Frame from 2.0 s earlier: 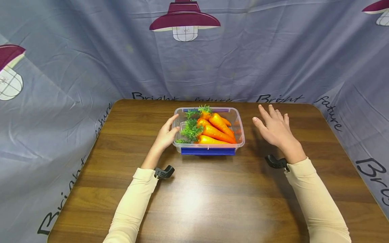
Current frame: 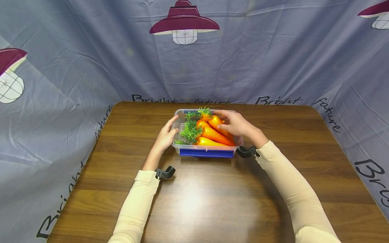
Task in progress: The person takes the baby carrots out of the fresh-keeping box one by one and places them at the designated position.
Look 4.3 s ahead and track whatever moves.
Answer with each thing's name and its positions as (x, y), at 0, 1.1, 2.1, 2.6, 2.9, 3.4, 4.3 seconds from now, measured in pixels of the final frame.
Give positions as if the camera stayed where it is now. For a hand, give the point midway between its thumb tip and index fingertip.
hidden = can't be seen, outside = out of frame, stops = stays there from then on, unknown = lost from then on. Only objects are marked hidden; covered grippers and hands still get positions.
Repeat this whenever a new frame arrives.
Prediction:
orange carrot with green top: (219, 126) (218, 125) (226, 118) (241, 115) (250, 120) (251, 128) (247, 135)
right hand: (220, 120) (218, 121) (226, 108) (246, 101) (255, 107) (257, 115) (251, 123)

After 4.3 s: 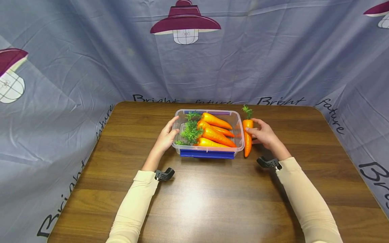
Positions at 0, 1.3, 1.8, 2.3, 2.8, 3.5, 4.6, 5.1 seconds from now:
right hand: (252, 124) (252, 126) (255, 120) (246, 111) (229, 117) (216, 131) (215, 133) (217, 126)

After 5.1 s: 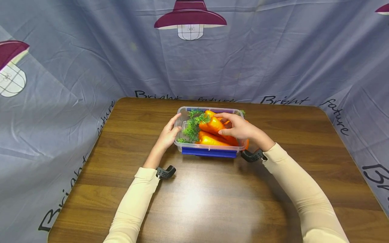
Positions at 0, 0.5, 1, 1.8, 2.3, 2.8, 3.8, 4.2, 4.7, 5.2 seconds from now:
orange carrot with green top: (220, 128) (225, 124) (235, 120) (255, 126) (258, 132) (258, 136) (254, 136) stops
right hand: (220, 124) (225, 117) (237, 108) (260, 114) (264, 122) (264, 125) (263, 127) (261, 125) (262, 126) (264, 113)

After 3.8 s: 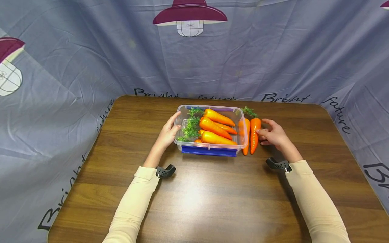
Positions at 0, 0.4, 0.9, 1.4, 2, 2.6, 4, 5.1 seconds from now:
orange carrot with green top: (216, 139) (216, 139) (216, 139) (216, 139) (216, 139) (216, 139) (214, 138) (237, 118)
right hand: (263, 125) (262, 124) (263, 125) (264, 111) (242, 109) (223, 121) (213, 137) (242, 105)

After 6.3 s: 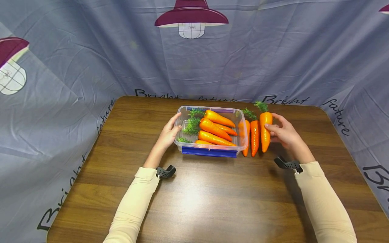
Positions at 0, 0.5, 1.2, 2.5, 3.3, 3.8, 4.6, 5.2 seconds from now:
orange carrot with green top: (266, 130) (267, 135) (265, 136) (261, 139) stops
right hand: (272, 120) (274, 124) (275, 127) (278, 120) (244, 106) (224, 109) (214, 114) (213, 118)

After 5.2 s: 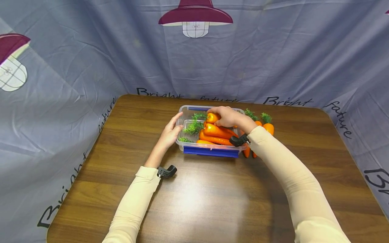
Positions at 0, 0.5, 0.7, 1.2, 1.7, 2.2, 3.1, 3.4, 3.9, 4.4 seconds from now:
orange carrot with green top: (219, 121) (220, 119) (221, 118) (224, 115) (232, 112) (246, 111) (275, 124) (280, 130) (282, 137) (281, 139)
right hand: (215, 118) (216, 115) (219, 113) (221, 107) (233, 97) (250, 96) (280, 112) (287, 118) (288, 126) (286, 128)

